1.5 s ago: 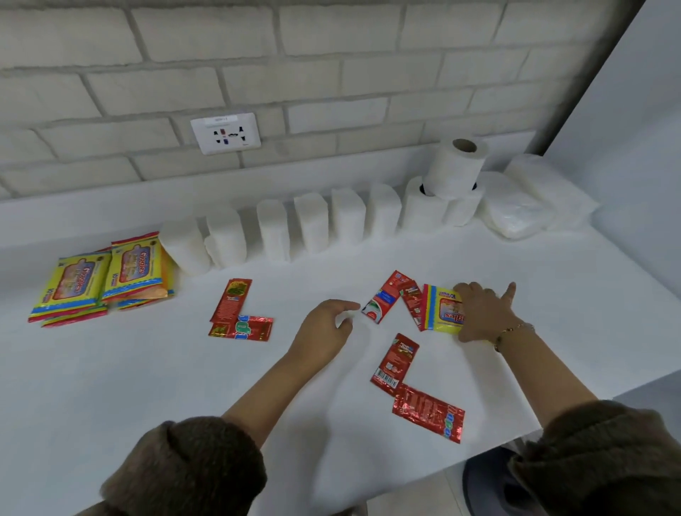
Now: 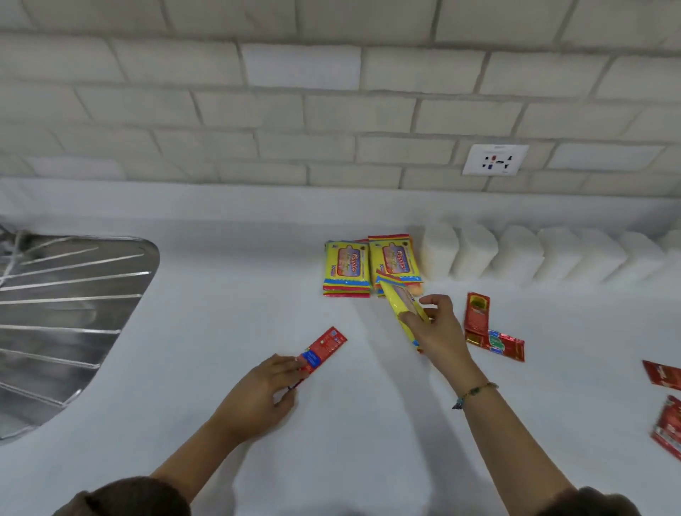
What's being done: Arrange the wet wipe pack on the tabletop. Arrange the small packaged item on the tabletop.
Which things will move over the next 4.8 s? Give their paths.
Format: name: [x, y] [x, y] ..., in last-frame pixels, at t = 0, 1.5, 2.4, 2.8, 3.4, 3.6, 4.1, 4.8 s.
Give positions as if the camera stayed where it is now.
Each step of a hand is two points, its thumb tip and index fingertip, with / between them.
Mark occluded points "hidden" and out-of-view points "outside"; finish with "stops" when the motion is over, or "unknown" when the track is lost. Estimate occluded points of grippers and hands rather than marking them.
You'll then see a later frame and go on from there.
yellow wet wipe pack: [404, 306] [393, 256] stops
red sachet with blue and white label: [317, 354] [309, 265] stops
red sachet with yellow band and blue letters: [498, 344] [480, 335] [497, 350] [405, 372] [249, 322] [240, 298] [264, 261] [271, 261]
red sachet with barcode: [663, 375] [663, 375] [586, 372] [454, 398] [298, 324] [282, 300] [293, 262] [292, 261]
left hand: [294, 388]/[307, 369] [390, 310]/[406, 297] [522, 394]/[520, 367] [420, 410]/[419, 385] [249, 355]/[254, 338] [240, 327]/[243, 310] [262, 289]/[269, 270] [336, 278]/[351, 251]
right hand: [403, 311]/[419, 301] [484, 321]/[504, 310] [577, 390]/[574, 378] [457, 423]/[447, 400] [303, 341]/[295, 328] [285, 312]/[278, 296] [276, 298]/[291, 262] [378, 289]/[389, 255]

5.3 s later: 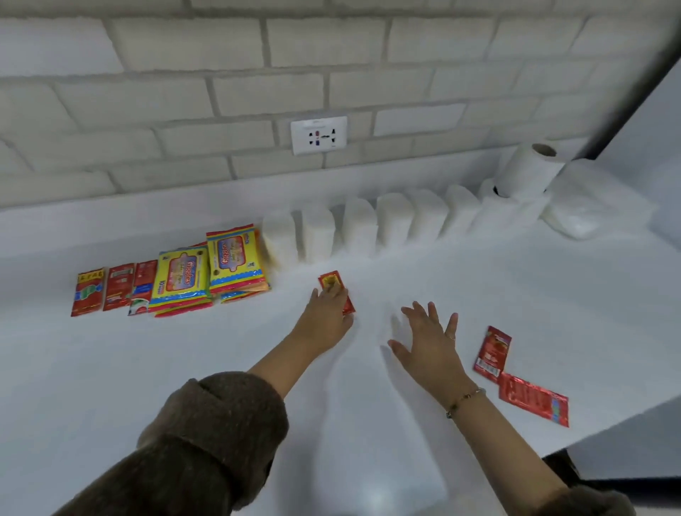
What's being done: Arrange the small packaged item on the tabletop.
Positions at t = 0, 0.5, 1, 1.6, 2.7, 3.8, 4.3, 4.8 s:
red sachet with round yellow-green logo: [336, 291] [348, 326] [208, 387] [44, 378] [21, 307] [28, 306] stops
red sachet with barcode: [492, 354] [427, 338] [244, 375] [87, 359] [50, 300] [59, 300] stops
red sachet with small blue logo: [534, 399] [534, 399] [534, 399] hidden hidden [523, 396] [327, 408] [83, 422]
left hand: [350, 312]/[346, 287] [353, 350]/[360, 326] [208, 424]/[212, 390] [26, 407]/[32, 380] [19, 327]/[32, 301] [380, 368]/[393, 355] [264, 396]/[277, 378] [79, 419]/[96, 394]
right hand: [391, 339]/[405, 307] [401, 370]/[423, 335] [265, 398]/[228, 372] [99, 398]/[60, 361] [72, 326]/[65, 277] [520, 425]/[521, 406] [337, 413]/[327, 402] [160, 418]/[130, 411]

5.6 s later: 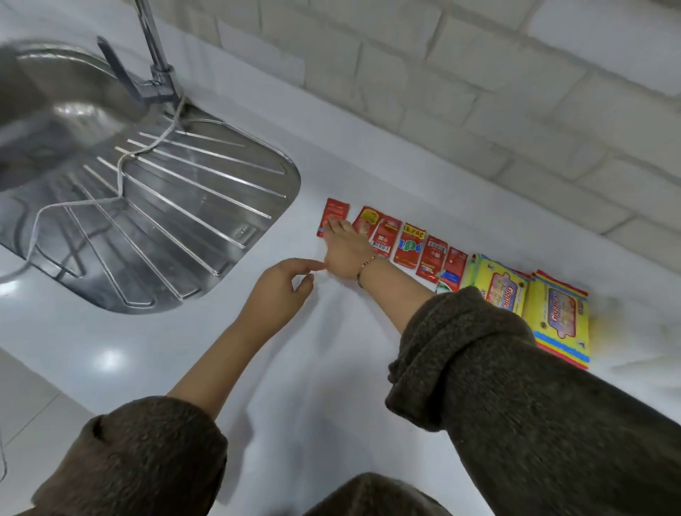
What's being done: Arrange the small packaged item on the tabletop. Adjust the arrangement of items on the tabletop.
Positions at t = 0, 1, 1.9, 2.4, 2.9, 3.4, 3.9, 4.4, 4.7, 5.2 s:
red sachet with small blue logo: [333, 217] [358, 222] stops
left hand: [307, 276]/[323, 265] [601, 459]/[627, 459] outside outside outside outside outside outside outside outside
right hand: [328, 255]/[329, 218] outside/[678, 469] outside outside outside outside outside outside outside outside

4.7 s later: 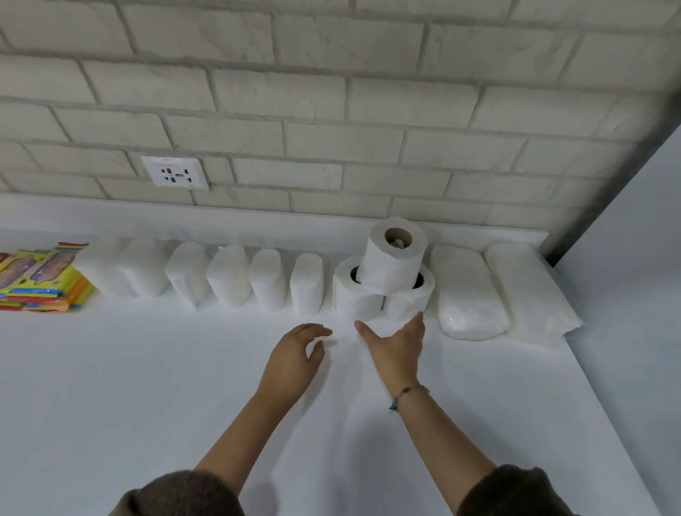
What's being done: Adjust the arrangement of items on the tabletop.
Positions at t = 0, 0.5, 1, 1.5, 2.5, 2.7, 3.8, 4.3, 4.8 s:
stack of three toilet rolls: [387, 275] [389, 273] [397, 256] [401, 242] stops
flattened white tissue roll: [308, 283] [308, 283] [308, 283] [308, 283] [318, 265] [337, 250] stops
flattened white tissue roll: [268, 279] [268, 279] [268, 279] [268, 279] [265, 275] [268, 273] [315, 249] stops
left hand: [321, 342]/[333, 331] [287, 309]/[301, 302] [291, 285]/[306, 278] [290, 282]/[305, 275] [258, 292]/[263, 265] [262, 288]/[270, 266] [254, 281]/[261, 256] [140, 293]/[153, 271] [112, 280]/[104, 246]
right hand: [354, 322]/[418, 311] [331, 282]/[404, 313] [345, 268]/[418, 287] [353, 249]/[421, 266] [320, 286]/[307, 261] [333, 263]/[327, 238] [293, 294]/[289, 267] [193, 302]/[190, 267] [167, 291]/[165, 254]

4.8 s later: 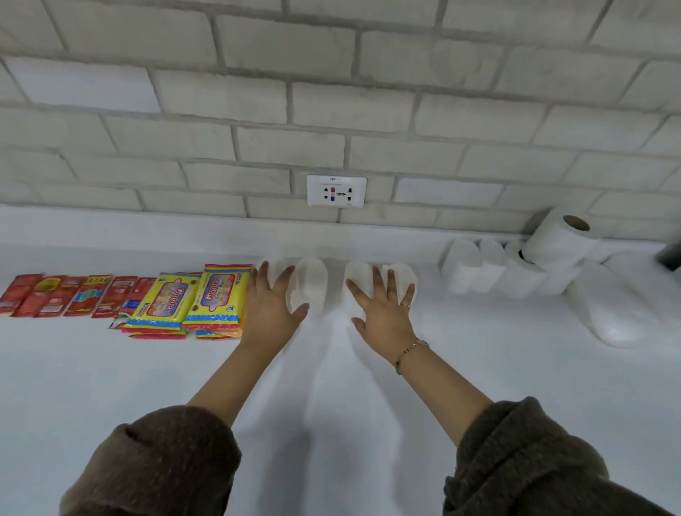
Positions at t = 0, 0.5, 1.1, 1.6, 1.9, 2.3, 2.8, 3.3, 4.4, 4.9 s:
yellow wet wipe pack: [218, 293] [218, 293] [218, 293] [218, 293] [218, 293] [218, 293] [218, 293] [217, 290] [285, 283] [307, 266]
stack of yellow and orange wipe packs: [221, 304] [221, 304] [221, 304] [221, 304] [221, 304] [221, 304] [221, 304] [220, 300] [285, 288] [305, 271]
stack of yellow and green wipe packs: [165, 303] [165, 303] [165, 303] [165, 303] [165, 303] [165, 303] [165, 303] [172, 304] [192, 295] [195, 295]
flattened white tissue roll: [400, 287] [412, 277] [434, 264] [439, 262] stops
flattened white tissue roll: [360, 286] [383, 275] [405, 262] [412, 260] stops
flattened white tissue roll: [309, 284] [319, 279] [366, 274] [387, 259] stops
flattened white tissue roll: [271, 282] [284, 278] [338, 268] [360, 255] stops
left hand: [305, 304]/[289, 269] [319, 291]/[317, 266] [366, 282]/[365, 259] [387, 267]/[388, 246] [389, 278]/[392, 246] [301, 332]/[308, 314] [170, 348]/[184, 327] [151, 319]/[150, 296] [197, 328]/[175, 289] [198, 328]/[176, 291]
right hand: [355, 313]/[351, 276] [377, 294]/[378, 269] [405, 282]/[404, 250] [425, 285]/[421, 246] [426, 298]/[424, 264] [362, 324]/[357, 298] [218, 347]/[230, 318] [181, 305]/[222, 273] [287, 294]/[258, 274] [309, 286]/[284, 258]

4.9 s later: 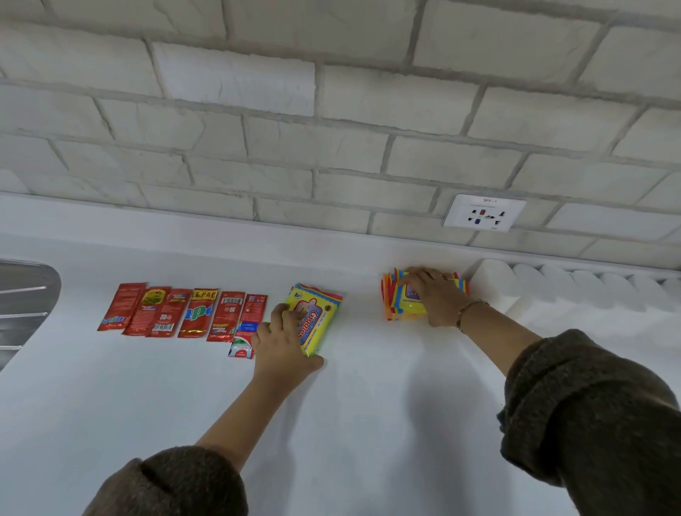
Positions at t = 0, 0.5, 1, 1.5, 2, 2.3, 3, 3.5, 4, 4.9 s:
stack of yellow and green wipe packs: [309, 318] [324, 315] [338, 298] [347, 284] stops
red sachet with blue and white label: [248, 325] [248, 325] [248, 325] [248, 325] [248, 325] [248, 325] [243, 316] [284, 286] [265, 296] [265, 288]
red sachet with yellow band and blue letters: [198, 313] [198, 313] [198, 313] [198, 313] [198, 313] [198, 313] [195, 312] [193, 314] [198, 302] [226, 279]
red sachet with barcode: [226, 316] [226, 316] [226, 316] [226, 316] [226, 316] [226, 316] [223, 312] [268, 283] [248, 284] [244, 281]
red sachet with barcode: [169, 313] [169, 313] [169, 313] [169, 313] [169, 313] [169, 313] [169, 311] [173, 312] [184, 302] [219, 277]
left hand: [322, 361]/[294, 315] [324, 358]/[313, 311] [326, 339]/[334, 297] [341, 303]/[351, 276] [260, 362]/[261, 328] [172, 384]/[172, 349] [175, 363]/[181, 322] [174, 362]/[183, 327] [182, 345]/[196, 313] [210, 305]/[212, 273]
right hand: [434, 316]/[402, 282] [441, 303]/[397, 269] [448, 312]/[426, 288] [450, 315]/[428, 287] [324, 364]/[325, 326] [221, 389]/[231, 346] [173, 363]/[224, 320] [238, 325]/[268, 291] [200, 337]/[242, 302] [225, 330]/[259, 300]

